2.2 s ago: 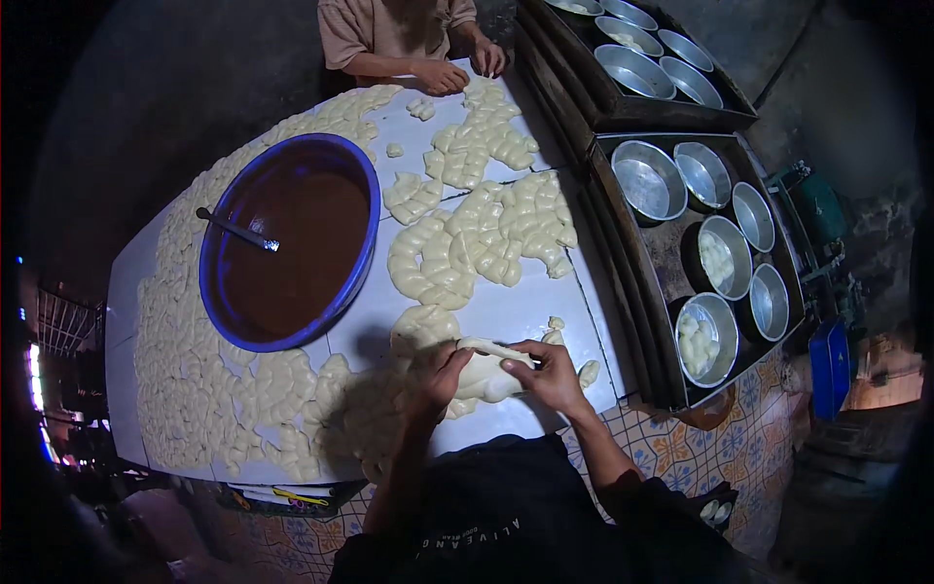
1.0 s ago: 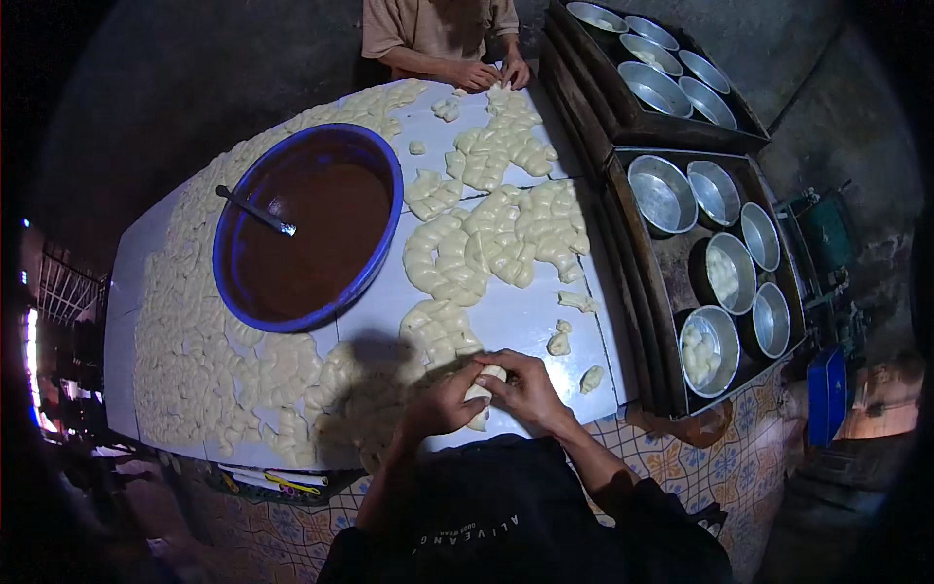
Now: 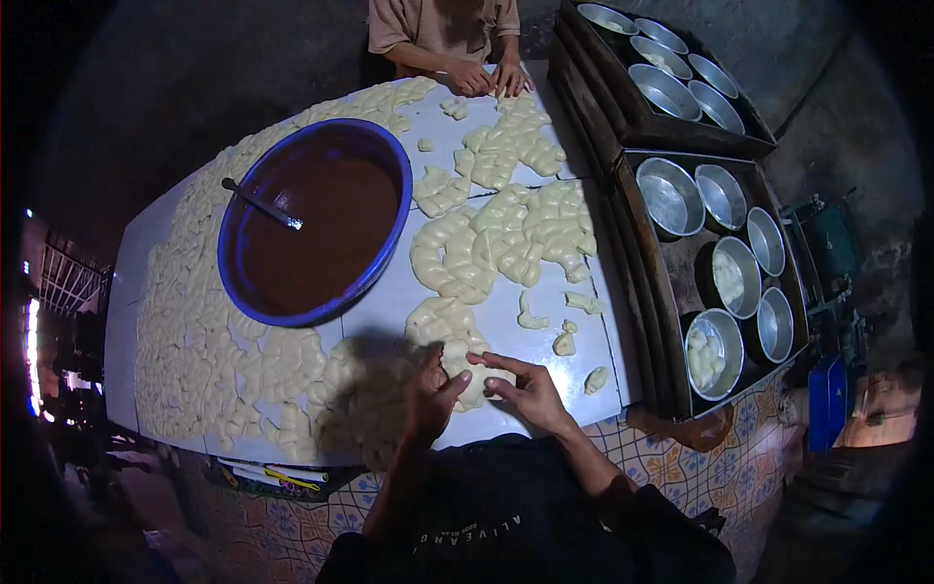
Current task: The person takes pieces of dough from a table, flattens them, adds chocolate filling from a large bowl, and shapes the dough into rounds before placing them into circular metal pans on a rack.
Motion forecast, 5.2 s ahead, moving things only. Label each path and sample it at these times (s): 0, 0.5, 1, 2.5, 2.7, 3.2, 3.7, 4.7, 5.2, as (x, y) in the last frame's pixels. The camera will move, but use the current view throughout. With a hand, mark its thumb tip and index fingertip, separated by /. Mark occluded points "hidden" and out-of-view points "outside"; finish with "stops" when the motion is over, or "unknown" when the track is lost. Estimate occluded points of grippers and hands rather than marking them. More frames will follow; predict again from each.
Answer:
dough piece: (479, 380) (569, 336) (599, 336) stops
dough piece: hidden hidden (567, 349) (468, 379) (477, 360) (468, 363) (465, 374) (450, 338) (482, 363)
left hand: (466, 371)/(461, 340) (436, 355)/(440, 335) (399, 346)/(399, 331) (448, 350)/(450, 319) (443, 356)/(456, 337) (453, 356)/(435, 328) (447, 368)/(456, 357) (396, 310)/(444, 316) (472, 369)/(471, 354)
right hand: (491, 382)/(487, 354) (571, 347)/(573, 322) (569, 353)/(574, 336) (470, 382)/(463, 352) (476, 371)/(474, 338) (471, 363)/(466, 341) (444, 385)/(426, 357) (477, 333)/(461, 337) (487, 356)/(486, 344)

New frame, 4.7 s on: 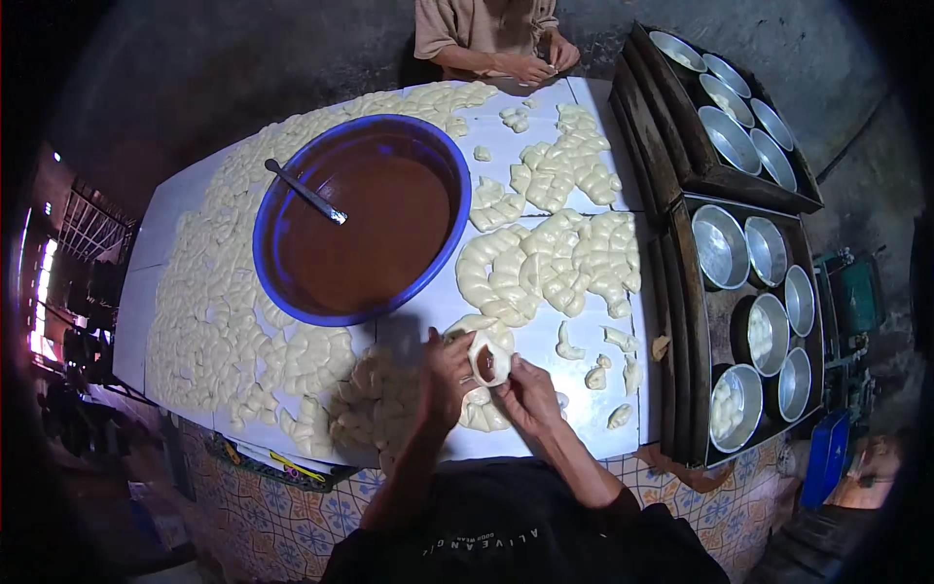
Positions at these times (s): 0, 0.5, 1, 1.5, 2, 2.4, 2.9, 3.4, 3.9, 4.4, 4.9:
dough piece: (489, 359) (520, 394) (524, 408) (573, 418) (555, 385) stops
dough piece: (597, 374) (597, 374) (597, 374) (597, 374) (597, 374) (605, 366) (528, 392) (518, 383) (516, 385) (525, 376) (403, 278)
left hand: (441, 326)/(486, 336) (509, 395)/(509, 380) (525, 427)/(526, 394) (486, 396)/(492, 371) (492, 401)/(498, 389) (485, 395)/(488, 384) (528, 403)/(523, 372) (499, 377)/(504, 356) (516, 392)/(508, 366) (432, 373)/(516, 356) (402, 233)/(401, 241)
right hand: (517, 357)/(499, 358) (526, 386)/(528, 373) (530, 428)/(524, 404) (573, 425)/(584, 406) (568, 393)/(556, 364) (593, 386)/(592, 364) (533, 389)/(533, 368) (529, 376)/(520, 363) (521, 382)/(520, 365) (522, 388)/(505, 336) (513, 379)/(513, 328)

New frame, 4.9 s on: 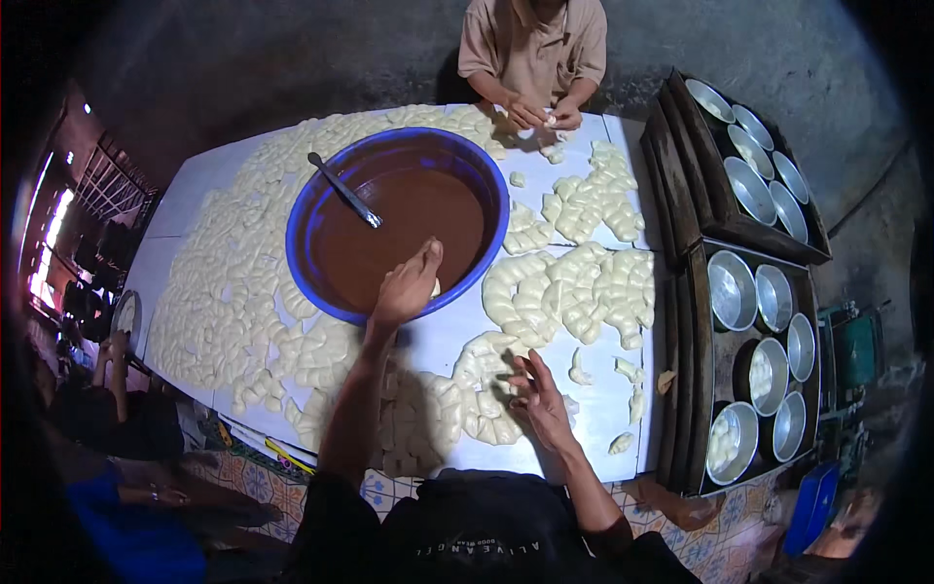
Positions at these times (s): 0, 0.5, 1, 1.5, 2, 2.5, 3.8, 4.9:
dough piece: (433, 286) (518, 394) (534, 411) (537, 430) (588, 437) (579, 433) stops
dough piece: (620, 442) (620, 442) (620, 442) (620, 442) (620, 442) (608, 443) hidden (532, 427)
left hand: (438, 243)/(433, 252) (509, 388)/(481, 344) (515, 420)/(521, 385) (533, 419)/(529, 423) (538, 439)/(540, 404) (524, 421)/(528, 411) (457, 275)/(440, 276) (535, 425)/(531, 406)
right hand: (528, 394)/(530, 347) (527, 384)/(514, 379) (540, 418)/(538, 404) (539, 428)/(536, 416) (572, 450)/(581, 423) (595, 442)/(606, 424) (529, 385)/(528, 356) (540, 424)/(551, 395)

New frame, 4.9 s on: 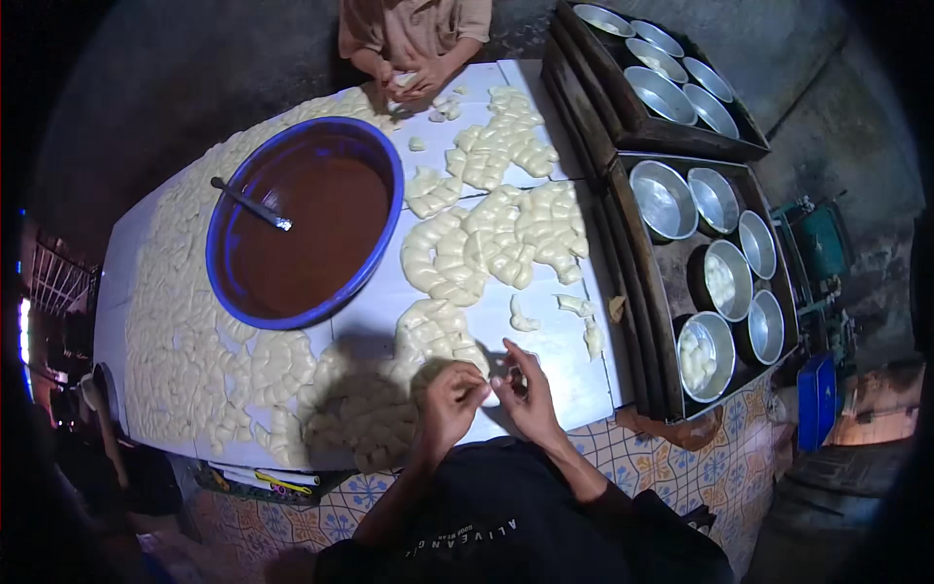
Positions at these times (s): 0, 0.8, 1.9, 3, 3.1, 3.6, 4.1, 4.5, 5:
dough piece: (593, 337) (596, 329) (381, 268) (475, 360) (475, 369) (488, 407) hidden hidden hidden
dough piece: (489, 387) (538, 359) (538, 359) (538, 359) (538, 359) (538, 359) hidden hidden hidden
cluster of filled dough rounds: (524, 378) (524, 378) (524, 378) (524, 378) (524, 378) (524, 378) (505, 376) (506, 365) (733, 311)
left hand: (489, 385)/(479, 366) (459, 376)/(462, 370) (310, 257)/(365, 240) (466, 370)/(466, 349) (468, 370)/(474, 364) (478, 406)/(441, 351) (469, 385)/(463, 362) (489, 380)/(475, 349) (428, 353)/(434, 344)
right hand: (494, 382)/(498, 350) (592, 342)/(590, 327) (482, 367)/(463, 304) (482, 359)/(479, 344) (482, 365)/(477, 350) (484, 394)/(475, 358) (514, 375)/(490, 341) (492, 380)/(491, 355) (745, 320)/(735, 296)

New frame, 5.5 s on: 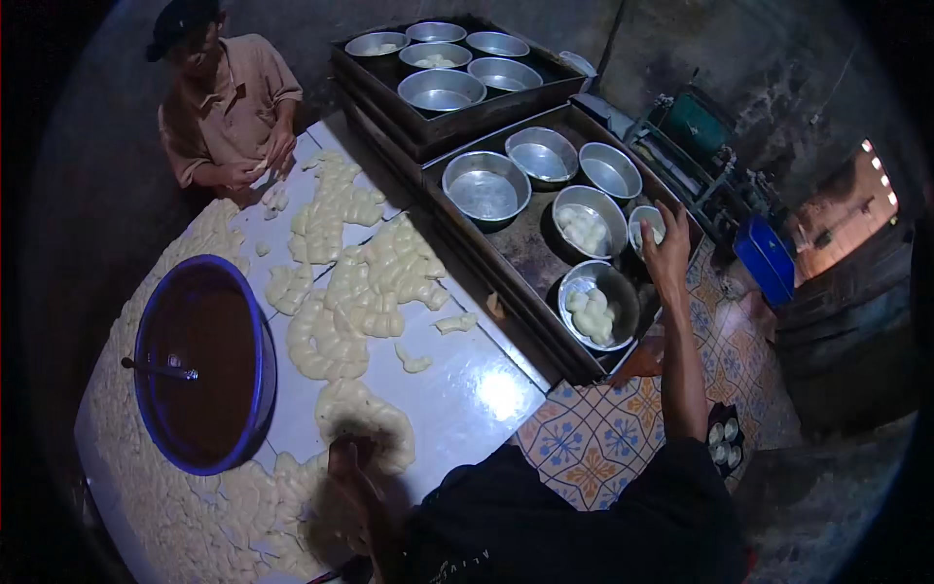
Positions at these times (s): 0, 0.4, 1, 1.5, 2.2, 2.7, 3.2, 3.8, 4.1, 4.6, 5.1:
dough piece: (455, 323) (455, 323) (455, 323) (455, 323) (455, 323) (455, 323) (455, 323) (455, 323) (455, 323) (444, 324) (375, 432)
dough piece: (412, 361) (405, 387) (395, 429) (377, 431) (234, 370) (296, 390) (356, 426) (406, 434) (434, 412) (434, 393) (434, 393)
left hand: (355, 440)/(361, 431) (374, 441)/(376, 431) (393, 422)/(389, 397) (370, 431)/(373, 421) (208, 360)/(238, 369) (238, 371)/(288, 366) (367, 438)/(364, 418) (411, 436)/(400, 426) (420, 455)/(386, 421) (397, 436)/(397, 423) (381, 436)/(378, 426)
right hand: (645, 221)/(663, 208) (413, 371)/(401, 353) (400, 426)/(384, 409) (378, 419)/(368, 415) (386, 384)/(370, 371) (370, 392)/(351, 393) (389, 430)/(371, 422) (410, 427)/(397, 403) (447, 414)/(426, 394) (442, 329)/(440, 320) (376, 421)/(359, 408)

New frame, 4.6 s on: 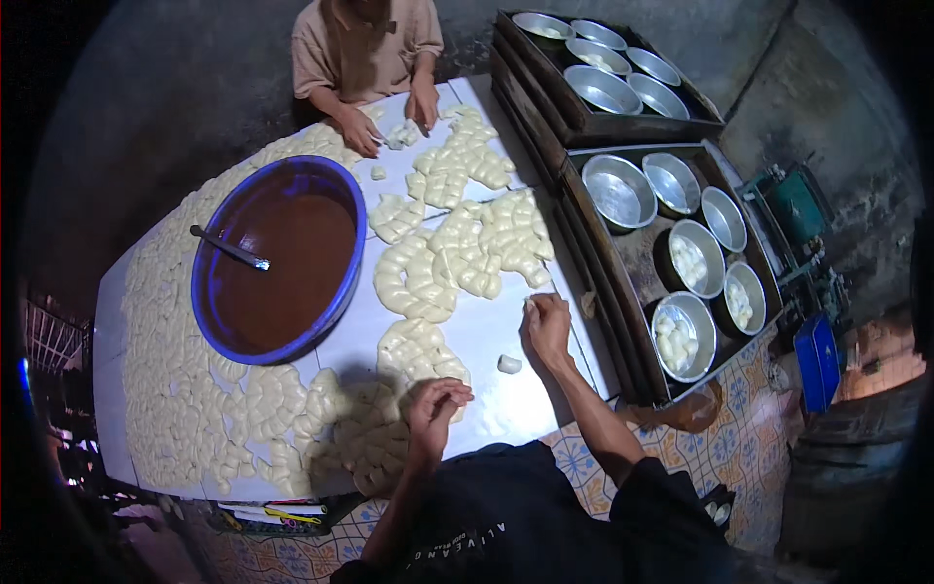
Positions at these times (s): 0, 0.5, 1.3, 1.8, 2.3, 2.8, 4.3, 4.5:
dough piece: (537, 302) (447, 378) (445, 356) (325, 302) (423, 348) (453, 386) hidden hidden
dough piece: hidden hidden hidden hidden hidden hidden (491, 362) (466, 378)
left hand: (455, 391)/(460, 379) (441, 385)/(442, 375) (382, 372)/(432, 349) (307, 254)/(328, 291) (420, 363)/(415, 342) (448, 381)/(449, 383) (471, 382)/(464, 358) (469, 378)/(463, 362)
right hand: (529, 307)/(530, 298) (451, 368)/(435, 350) (444, 381)/(431, 331) (449, 357)/(452, 313) (446, 363)/(440, 355) (455, 392)/(446, 378) (503, 357)/(501, 336) (469, 366)/(463, 355)

